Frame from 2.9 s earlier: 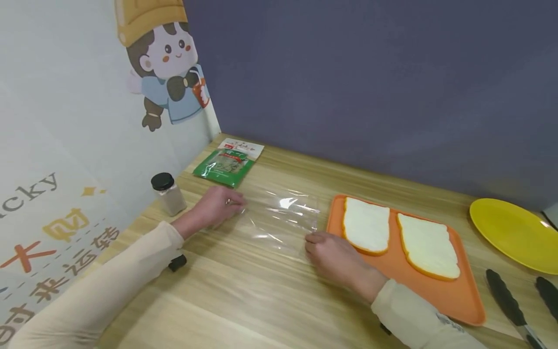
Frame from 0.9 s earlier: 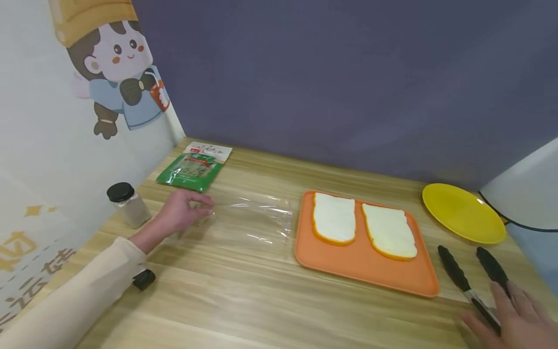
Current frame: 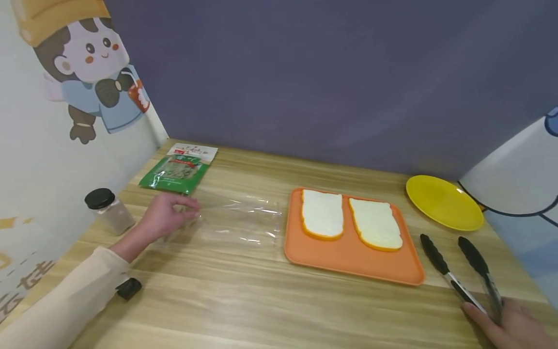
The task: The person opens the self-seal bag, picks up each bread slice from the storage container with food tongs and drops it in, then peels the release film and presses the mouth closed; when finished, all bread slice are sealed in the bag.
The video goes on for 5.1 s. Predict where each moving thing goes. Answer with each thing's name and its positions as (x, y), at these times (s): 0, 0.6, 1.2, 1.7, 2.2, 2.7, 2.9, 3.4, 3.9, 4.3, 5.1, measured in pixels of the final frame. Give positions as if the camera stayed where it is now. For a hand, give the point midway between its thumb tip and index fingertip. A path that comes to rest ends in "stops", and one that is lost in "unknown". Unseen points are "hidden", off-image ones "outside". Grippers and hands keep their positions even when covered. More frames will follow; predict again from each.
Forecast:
black-tipped metal tongs: (450, 273) (439, 272) (424, 272) (420, 273) (417, 271) (416, 269) (419, 269) (425, 267) (431, 267) (441, 270) (418, 276)
white bread slice: (376, 225) (376, 225) (376, 225) (376, 225) (376, 222) (376, 221) (376, 217) (382, 214) (388, 213) (397, 213) (364, 216)

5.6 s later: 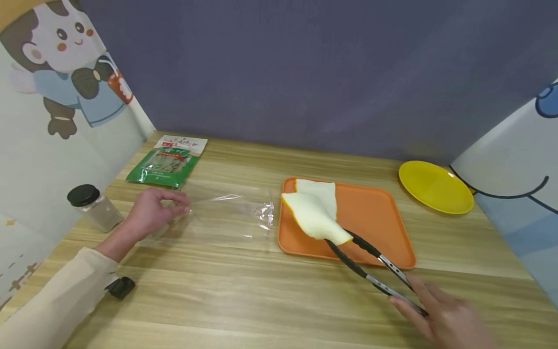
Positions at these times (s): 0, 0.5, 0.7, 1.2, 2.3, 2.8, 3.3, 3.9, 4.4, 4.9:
black-tipped metal tongs: (376, 269) (352, 264) (347, 260) (335, 256) (306, 244) (288, 240) (281, 238) stops
white bread slice: (314, 217) (288, 221) (282, 221) (268, 222) (243, 219) (227, 219) (221, 217) (217, 216) (223, 218) (224, 218)
right hand: (401, 298) (382, 285) (379, 281) (366, 274) (334, 257) (315, 252) (305, 246) (296, 243) (299, 247) (303, 245)

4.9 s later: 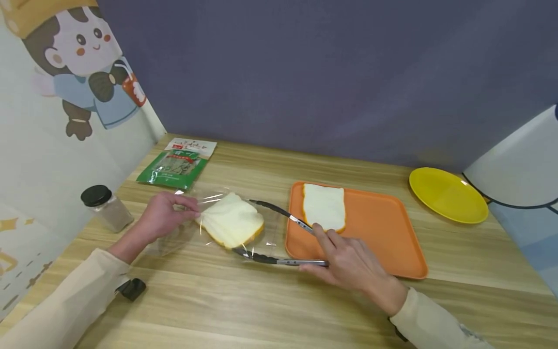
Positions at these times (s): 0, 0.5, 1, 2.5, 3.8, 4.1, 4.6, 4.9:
black-tipped metal tongs: (286, 240) (292, 238) (301, 239) (366, 253) (357, 251) (359, 250) (365, 248) (376, 250)
white bread slice: (324, 208) (324, 208) (324, 208) (324, 208) (319, 208) (320, 207) (326, 200) (334, 200)
right hand: (311, 250) (317, 248) (327, 249) (388, 271) (377, 272) (378, 271) (387, 273) (400, 279)

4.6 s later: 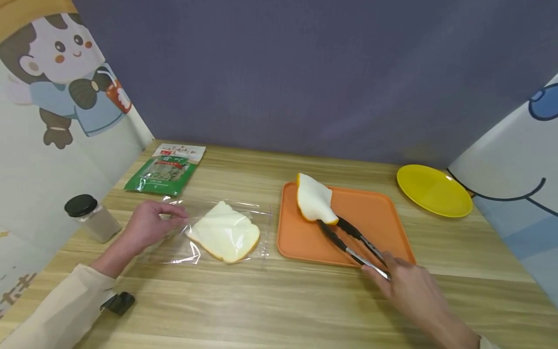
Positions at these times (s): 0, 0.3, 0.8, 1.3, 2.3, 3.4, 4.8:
black-tipped metal tongs: (356, 246) (366, 248) (371, 252) (364, 264) (346, 272) (341, 255) (340, 261)
white bread slice: (315, 200) (323, 200) (321, 205) (304, 222) (278, 242) (273, 237) (267, 246)
right hand: (377, 269) (390, 275) (398, 280) (399, 292) (383, 292) (374, 264) (375, 270)

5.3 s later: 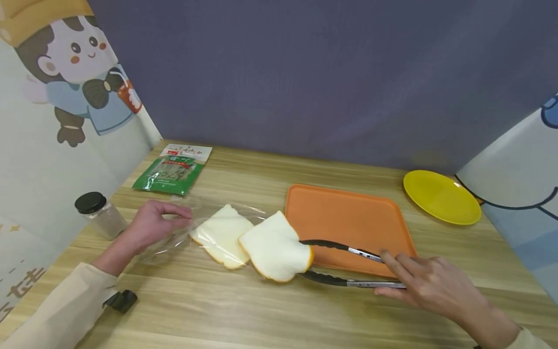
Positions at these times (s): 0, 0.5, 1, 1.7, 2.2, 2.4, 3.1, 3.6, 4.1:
black-tipped metal tongs: (350, 267) (340, 266) (330, 259) (323, 257) (314, 251) (311, 250) (304, 249) stops
white bread slice: (276, 247) (266, 251) (259, 244) (252, 244) (244, 239) (241, 238) (235, 237) stops
right hand: (384, 277) (375, 275) (362, 267) (354, 266) (343, 260) (339, 258) (330, 257) stops

